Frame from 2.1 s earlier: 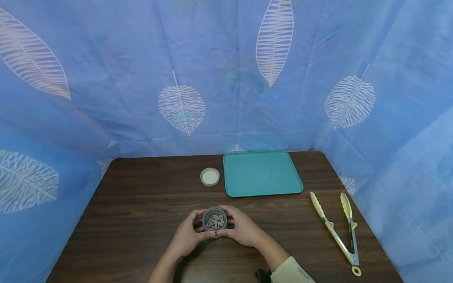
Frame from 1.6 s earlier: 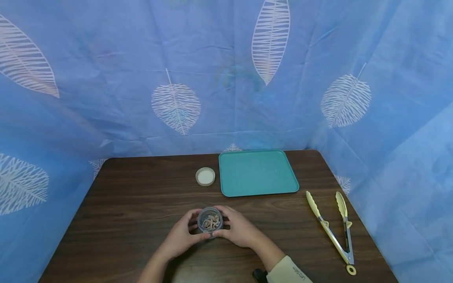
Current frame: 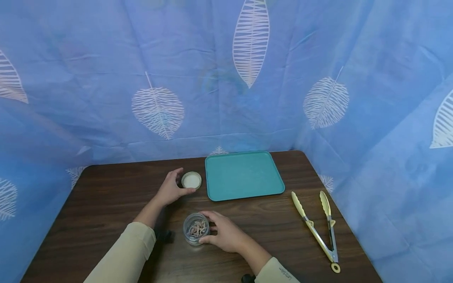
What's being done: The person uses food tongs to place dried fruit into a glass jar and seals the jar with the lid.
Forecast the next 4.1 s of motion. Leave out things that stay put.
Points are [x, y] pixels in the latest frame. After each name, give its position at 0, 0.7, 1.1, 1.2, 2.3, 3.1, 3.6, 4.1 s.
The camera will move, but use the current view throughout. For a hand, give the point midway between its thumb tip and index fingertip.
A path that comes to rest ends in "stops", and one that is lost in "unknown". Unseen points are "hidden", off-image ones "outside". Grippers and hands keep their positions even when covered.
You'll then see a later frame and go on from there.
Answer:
round cream jar lid: [191, 181] [192, 181] [193, 181] [192, 181] [171, 195] [166, 218] [167, 230] [168, 231]
left hand: [194, 178] [198, 180] [198, 180] [198, 180] [178, 194] [172, 215] [173, 227] [172, 230]

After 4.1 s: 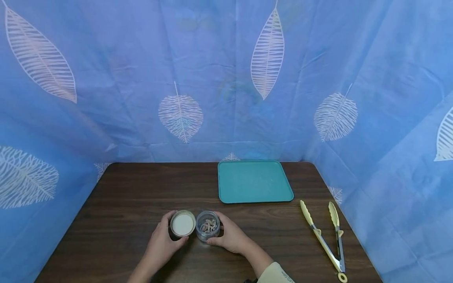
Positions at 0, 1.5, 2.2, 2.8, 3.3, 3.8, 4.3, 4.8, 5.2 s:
small glass jar with dried fruit: [208, 225] [217, 229] [221, 232] [222, 234] [223, 234] [221, 237] stops
round cream jar lid: [183, 224] [200, 224] [205, 228] [206, 232] [208, 234] [205, 237] [205, 236] [206, 237] [208, 239]
left hand: [186, 225] [207, 219] [212, 224] [213, 228] [214, 235] [214, 227] [213, 227] [217, 234] [218, 237]
right hand: [213, 225] [219, 228] [219, 229] [218, 232] [220, 232] [218, 234] [216, 236] [219, 236] [220, 238]

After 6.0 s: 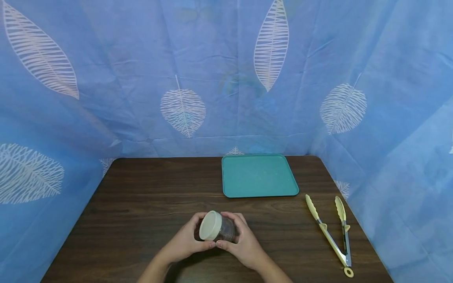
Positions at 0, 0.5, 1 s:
round cream jar lid: [210, 226] [214, 221] [218, 221]

